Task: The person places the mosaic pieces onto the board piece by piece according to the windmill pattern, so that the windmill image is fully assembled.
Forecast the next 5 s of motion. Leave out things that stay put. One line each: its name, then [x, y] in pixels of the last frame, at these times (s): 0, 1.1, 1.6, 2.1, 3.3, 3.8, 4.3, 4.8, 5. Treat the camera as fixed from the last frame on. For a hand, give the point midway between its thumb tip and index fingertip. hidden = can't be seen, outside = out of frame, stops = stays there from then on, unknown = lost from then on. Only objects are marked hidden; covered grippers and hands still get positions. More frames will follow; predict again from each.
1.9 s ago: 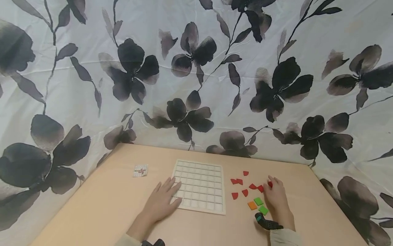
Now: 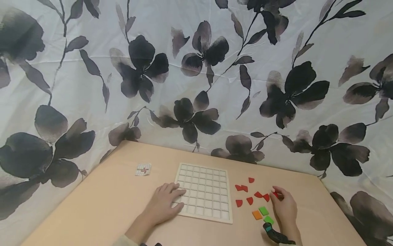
red quarter-circle mosaic piece: [277, 194] [278, 196] [277, 193] [278, 192] [246, 180] [228, 175] [212, 172] [208, 172] [207, 172]
right hand: [273, 192] [274, 195] [275, 192] [276, 194] [244, 182] [226, 175] [212, 172] [207, 173] [205, 173]

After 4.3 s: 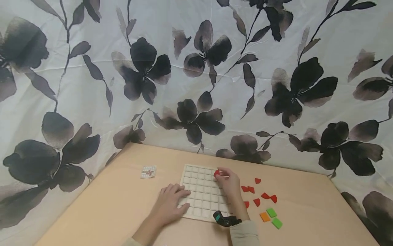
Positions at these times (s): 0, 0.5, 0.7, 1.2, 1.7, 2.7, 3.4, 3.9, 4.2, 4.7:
red quarter-circle mosaic piece: [217, 174] [213, 174] [212, 174] [211, 175] [210, 176] stops
right hand: [217, 174] [212, 175] [210, 175] [210, 175] [210, 175] [208, 176] [209, 177] [209, 177] [209, 177] [243, 169]

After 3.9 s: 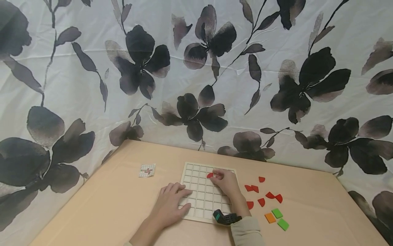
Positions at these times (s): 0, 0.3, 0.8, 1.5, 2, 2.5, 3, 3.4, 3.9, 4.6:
red quarter-circle mosaic piece: [262, 180] [262, 180] [262, 180] [261, 180] [261, 178] [232, 167] [213, 174] stops
right hand: [211, 176] [211, 176] [247, 167] [261, 178] [259, 175] [230, 166] [209, 174] stops

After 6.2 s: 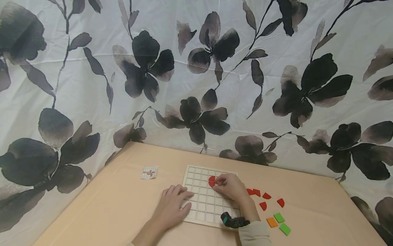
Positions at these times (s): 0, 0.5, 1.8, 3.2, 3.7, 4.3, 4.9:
right hand: [213, 187] [213, 186] [268, 187] [294, 186] [294, 191] [281, 204] [279, 202]

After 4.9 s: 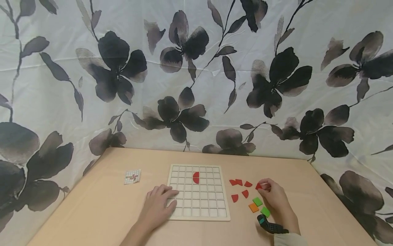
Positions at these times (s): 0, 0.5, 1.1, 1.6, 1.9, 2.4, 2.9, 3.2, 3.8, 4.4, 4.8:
red quarter-circle mosaic piece: [259, 186] [253, 182] [238, 178] [225, 180] [216, 179] [212, 177] [212, 177] [206, 178] [204, 180] stops
right hand: [259, 189] [253, 183] [236, 177] [223, 178] [212, 178] [211, 177] [209, 175] [205, 176] [204, 178] stops

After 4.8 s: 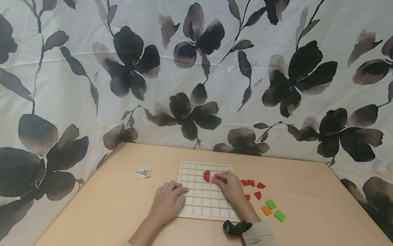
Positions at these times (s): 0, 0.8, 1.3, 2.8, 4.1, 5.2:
right hand: [214, 179] [214, 180] [215, 181] [229, 170] [260, 186] [264, 182]

